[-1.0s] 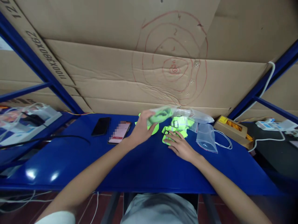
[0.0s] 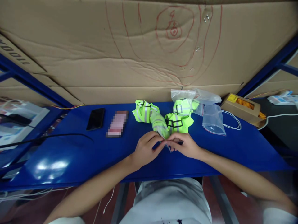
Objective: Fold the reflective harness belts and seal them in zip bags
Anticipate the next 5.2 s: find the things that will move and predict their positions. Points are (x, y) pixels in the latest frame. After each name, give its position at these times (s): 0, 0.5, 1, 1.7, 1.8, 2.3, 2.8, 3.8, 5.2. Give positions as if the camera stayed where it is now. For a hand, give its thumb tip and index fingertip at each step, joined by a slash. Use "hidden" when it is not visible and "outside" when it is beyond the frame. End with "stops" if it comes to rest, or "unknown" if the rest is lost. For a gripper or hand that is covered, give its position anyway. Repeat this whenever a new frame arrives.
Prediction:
clear zip bag: (161, 129) (165, 129) (150, 123) (160, 54) (178, 49) (227, 115) stops
clear zip bag: (184, 106) (184, 106) (184, 106) (184, 106) (184, 106) (184, 106) (175, 90) (165, 122) (160, 110)
neon reflective harness belt: (160, 126) (165, 125) (158, 122) (157, 102) stops
neon reflective harness belt: (184, 107) (184, 107) (184, 107) (184, 107) (184, 107) (184, 107) (176, 91) (167, 115) (168, 103)
left hand: (165, 141)/(164, 142) (155, 135)/(155, 139) (133, 127)/(130, 131) (155, 131)/(156, 126) (155, 131)/(156, 127) (160, 138)/(164, 138) (175, 141)/(178, 131) (165, 128)/(168, 135) (148, 130)/(151, 137)
right hand: (167, 143)/(168, 144) (180, 127)/(177, 130) (169, 112)/(169, 118) (191, 28)/(186, 29) (210, 28)/(206, 28) (215, 84)/(213, 85) (182, 86)/(180, 87) (168, 129)/(167, 132) (170, 93)/(169, 96)

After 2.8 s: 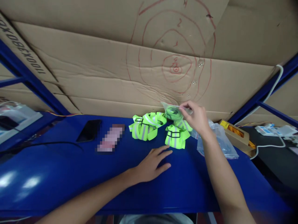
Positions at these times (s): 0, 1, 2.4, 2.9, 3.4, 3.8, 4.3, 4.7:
clear zip bag: (173, 113) (159, 142) (156, 130) (184, 132) (209, 133) (227, 134) (209, 95) (214, 112)
clear zip bag: hidden hidden hidden hidden hidden hidden (202, 115) (188, 130)
neon reflective harness belt: (174, 113) (162, 135) (165, 123) (169, 122) (173, 122) stops
neon reflective harness belt: hidden hidden hidden hidden hidden hidden (197, 116) (185, 128)
left hand: (169, 164)/(172, 153) (160, 149)/(162, 157) (143, 150)/(145, 158) (156, 149)/(157, 155) (163, 163)/(165, 167) (163, 163)/(165, 167) (164, 169)/(168, 169) (184, 174)/(186, 163)
right hand: (179, 110)/(178, 111) (163, 150)/(162, 154) (169, 115)/(167, 117) unknown

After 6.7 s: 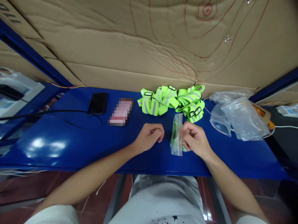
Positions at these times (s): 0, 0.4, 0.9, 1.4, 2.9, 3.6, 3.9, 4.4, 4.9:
clear zip bag: (244, 119) (244, 119) (244, 119) (244, 119) (244, 119) (244, 119) (245, 115) (240, 150) (170, 158)
clear zip bag: (177, 135) (171, 137) (167, 132) (167, 133) (244, 78) (175, 138) (171, 149) (168, 153) (155, 166)
neon reflective harness belt: (177, 134) (172, 136) (173, 134) (171, 134) (184, 112) stops
left hand: (163, 133)/(161, 142) (174, 134)/(167, 144) (139, 111)/(135, 102) (165, 134)/(162, 124) (172, 135)/(173, 127) (169, 124)/(168, 121) (173, 130)/(169, 128) (175, 132)/(176, 131) (177, 139)/(179, 141)
right hand: (174, 134)/(181, 138) (171, 135)/(177, 139) (177, 128)/(180, 136) (174, 131)/(178, 139) (295, 61)/outside (209, 151)/(206, 151) (228, 124)/(228, 121) (262, 146)/(263, 141) (182, 138)/(179, 136)

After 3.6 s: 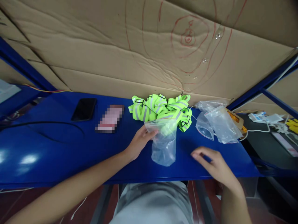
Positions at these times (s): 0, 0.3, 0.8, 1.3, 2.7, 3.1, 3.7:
clear zip bag: hidden hidden (213, 130) (213, 130) (213, 130) (207, 155) (159, 159)
clear zip bag: (223, 124) (222, 121) (218, 151) (158, 162) hidden hidden hidden
clear zip bag: (163, 143) (160, 154) (157, 158) (144, 172) (159, 160) (161, 153) (160, 157)
left hand: (159, 130)/(157, 127) (162, 136)/(159, 133) (163, 137)/(165, 137) (166, 144)/(167, 146) (161, 136)/(161, 133) (158, 131)/(158, 129) (159, 135)/(158, 129)
right hand: (194, 154)/(192, 154) (210, 129)/(211, 127) (233, 146)/(234, 142) (171, 143)/(168, 141) (194, 132)/(200, 120) (210, 143)/(232, 126) (160, 145)/(163, 128)

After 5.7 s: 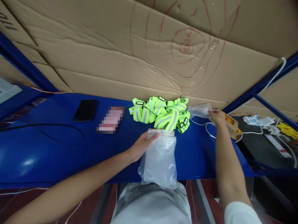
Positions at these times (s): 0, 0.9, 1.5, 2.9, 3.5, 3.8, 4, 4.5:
clear zip bag: (159, 159) (162, 161) (161, 150) (244, 109) (212, 122) stops
neon reflective harness belt: (168, 120) (168, 120) (168, 120) (168, 120) (167, 124) (165, 128) (160, 134) (157, 144)
left hand: (161, 134)/(162, 133) (164, 142)/(164, 134) (159, 134)/(159, 129) (165, 140)/(166, 134) (157, 131)/(158, 132) (154, 129)/(153, 126) (151, 124)/(154, 124) (159, 140)/(160, 139)
right hand: (213, 105)/(215, 106) (169, 144)/(165, 129) (148, 181)/(150, 156) (232, 126)/(240, 117) (177, 128)/(171, 115) (174, 130)/(166, 124) (163, 140)/(155, 140) (151, 173)/(145, 171)

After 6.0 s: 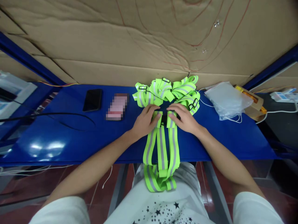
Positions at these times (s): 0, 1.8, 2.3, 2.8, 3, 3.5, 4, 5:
neon reflective harness belt: (162, 149) (171, 172) (177, 145) (183, 121) (179, 123) (171, 124) (174, 122) (183, 107)
left hand: (161, 117)/(162, 109) (107, 77)/(124, 85) unknown
right hand: (169, 118)/(166, 110) (243, 89)/(229, 92) unknown

